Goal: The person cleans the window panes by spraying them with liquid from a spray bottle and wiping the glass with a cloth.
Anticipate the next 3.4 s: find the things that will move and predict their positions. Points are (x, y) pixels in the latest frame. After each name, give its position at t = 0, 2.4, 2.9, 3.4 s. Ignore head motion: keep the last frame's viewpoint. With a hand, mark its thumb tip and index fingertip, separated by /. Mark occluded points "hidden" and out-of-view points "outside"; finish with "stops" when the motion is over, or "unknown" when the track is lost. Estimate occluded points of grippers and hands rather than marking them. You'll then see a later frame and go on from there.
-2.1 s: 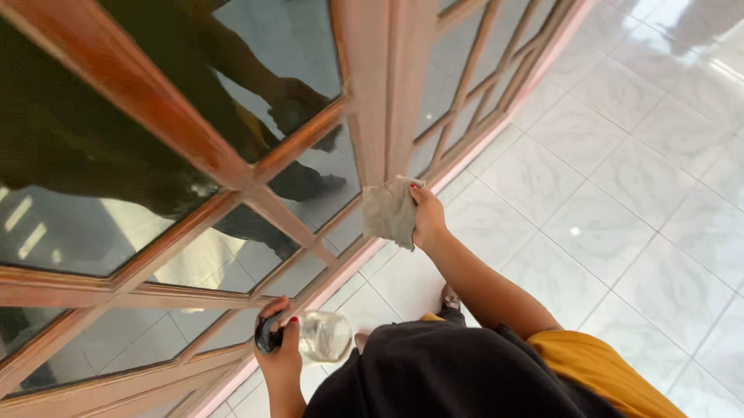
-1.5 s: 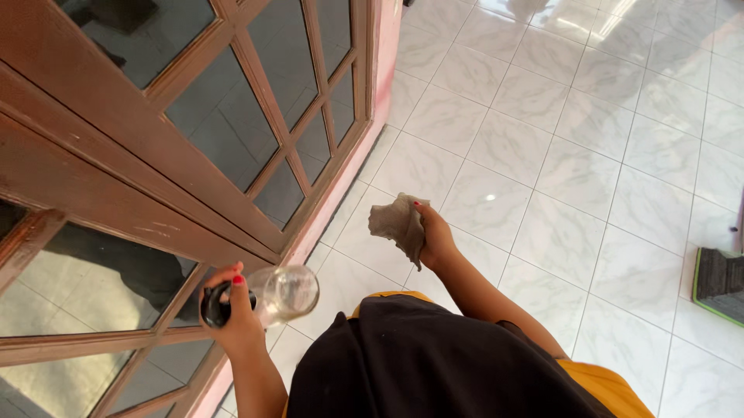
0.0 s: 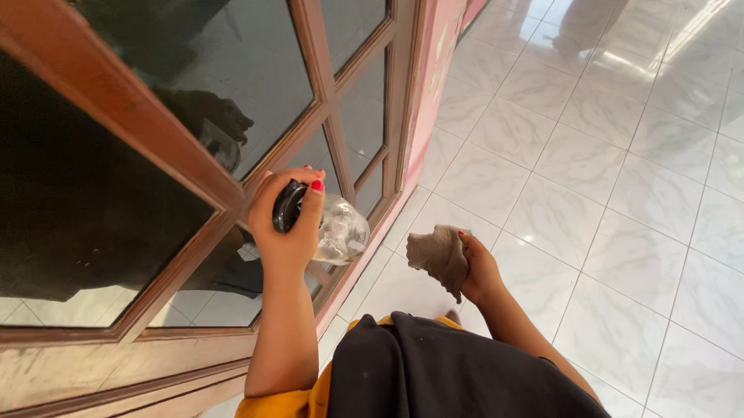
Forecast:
clear spray bottle with black trigger: (327, 224) outside outside (243, 417)
grey and pink cleaning cloth: (439, 258) (195, 141) (82, 187) (63, 106)
left hand: (317, 185)/(314, 183) (204, 413)/(204, 406) (196, 409)/(197, 403) (199, 405)/(198, 400)
right hand: (465, 237)/(445, 235) (202, 233)/(180, 156) (151, 227)/(3, 177) (87, 221)/(53, 116)

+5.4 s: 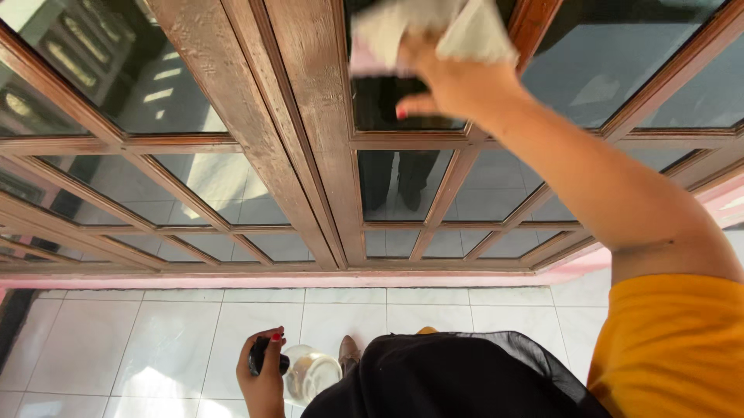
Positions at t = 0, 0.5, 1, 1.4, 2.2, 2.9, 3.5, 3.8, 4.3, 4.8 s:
clear spray bottle with black trigger: (301, 372) (318, 327) (311, 353) (329, 370) (265, 378) (235, 323) (197, 379) (235, 353) (235, 318) (216, 347)
grey and pink cleaning cloth: (424, 35) (457, 46) (489, 128) (380, 169) (379, 300) (385, 307) (369, 300) (368, 288) (351, 254) (314, 214)
left hand: (275, 334)/(278, 329) (302, 294)/(303, 291) (293, 319)/(294, 316) (313, 336)/(314, 331) (238, 360)/(230, 350) (199, 295)/(169, 293) (148, 360)/(79, 386) (171, 336)/(141, 345) (189, 299)/(106, 312) (177, 318)/(152, 305)
right hand: (408, 115)/(409, 43) (310, 109)/(360, 23) (450, 151)/(453, 127) (384, 186)/(379, 174) (386, 275)/(376, 274) (394, 285)/(382, 283) (374, 275)/(363, 277) (366, 261)/(359, 264) (350, 222)/(340, 227) (324, 202)/(318, 183)

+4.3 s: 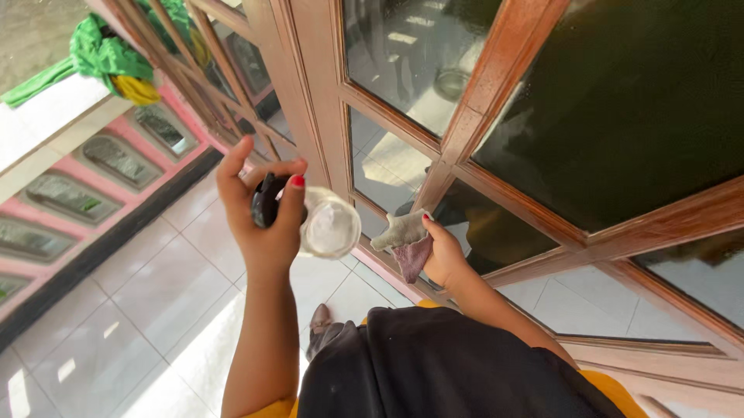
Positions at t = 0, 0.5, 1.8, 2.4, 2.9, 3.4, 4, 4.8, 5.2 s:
clear spray bottle with black trigger: (314, 218) (270, 228) (293, 186) (311, 175) (315, 178) (337, 190) (342, 192) (339, 200) (343, 193)
grey and pink cleaning cloth: (406, 243) (407, 191) hidden (546, 99) (637, 133) outside (724, 73) (676, 12) (678, 85)
left hand: (297, 181)/(247, 147) (262, 187)/(253, 165) (296, 144)/(300, 133) (304, 129)/(306, 116) (321, 140)/(328, 122) (351, 157)/(358, 145) (360, 163)/(368, 153) (350, 169)/(357, 157) (354, 160)/(361, 148)
right hand: (425, 218)/(414, 216) (422, 187)/(428, 169) unknown

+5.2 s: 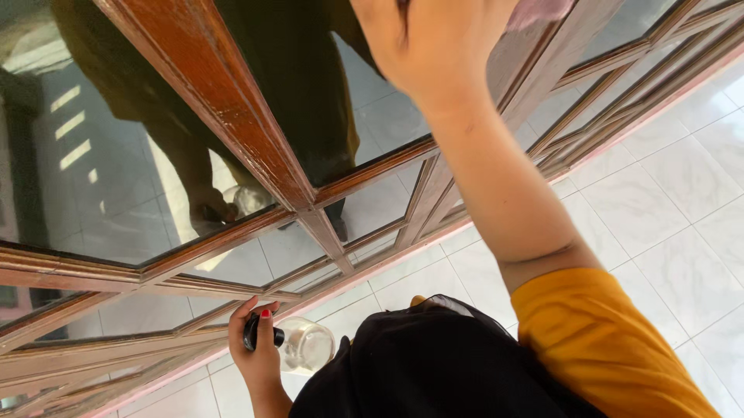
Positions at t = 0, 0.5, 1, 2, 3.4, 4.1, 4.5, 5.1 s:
clear spray bottle with black trigger: (294, 343) (302, 359) outside outside outside outside outside outside
grey and pink cleaning cloth: (400, 52) (452, 83) (417, 168) (329, 339) (312, 343) (293, 331) (236, 328) (164, 329)
left hand: (266, 313)/(258, 299) (268, 332)/(257, 320) (262, 411)/(247, 404) outside outside outside outside outside

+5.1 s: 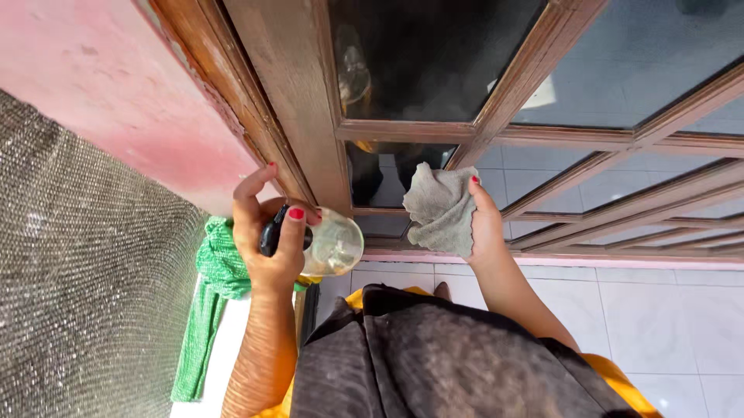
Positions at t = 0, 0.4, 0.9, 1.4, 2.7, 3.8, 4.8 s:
clear spray bottle with black trigger: (317, 239) (297, 264) (306, 265) (387, 232) (473, 228) (504, 212) (514, 213)
grey and pink cleaning cloth: (442, 209) (625, 133) (676, 88) (739, 32) outside outside outside
left hand: (300, 210)/(268, 173) (274, 232)/(245, 209) (288, 228)/(266, 206) (380, 194)/(365, 166) (490, 195)/(489, 167) (508, 167)/(505, 139) (525, 169)/(523, 167)
right hand: (477, 182)/(447, 177) (549, 162)/(578, 139) unknown

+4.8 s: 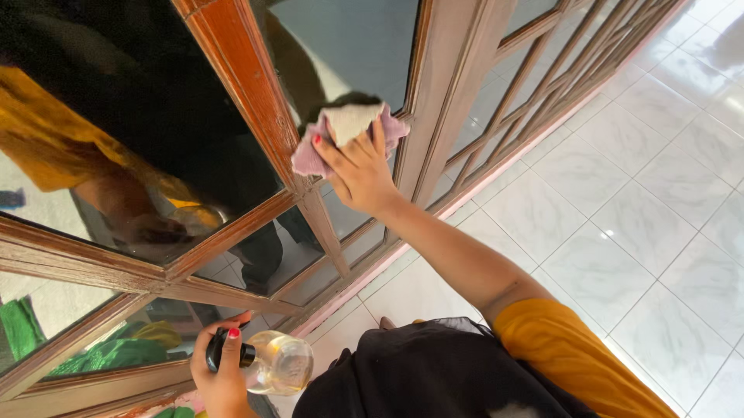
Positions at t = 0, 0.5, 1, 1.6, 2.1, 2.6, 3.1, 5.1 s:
clear spray bottle with black trigger: (267, 360) (291, 354) (289, 375) (264, 391) (257, 380) (341, 327) (409, 242) (337, 296)
grey and pink cleaning cloth: (348, 137) (373, 276) (348, 387) (330, 393) (325, 383) (378, 357) (453, 262) (347, 68)
left hand: (235, 329)/(236, 325) (270, 319)/(270, 315) (288, 388)/(252, 346) (264, 401)/(218, 382) (248, 393)/(216, 377) (352, 332)/(329, 321) (421, 233)/(408, 215) (321, 290)/(298, 282)
right hand: (324, 166)/(316, 134) (391, 238)/(365, 239) (336, 341)/(322, 339) (318, 351)/(303, 351) (316, 343)/(300, 340) (386, 312)/(367, 318) (465, 243)/(447, 232) (342, 114)/(322, 75)

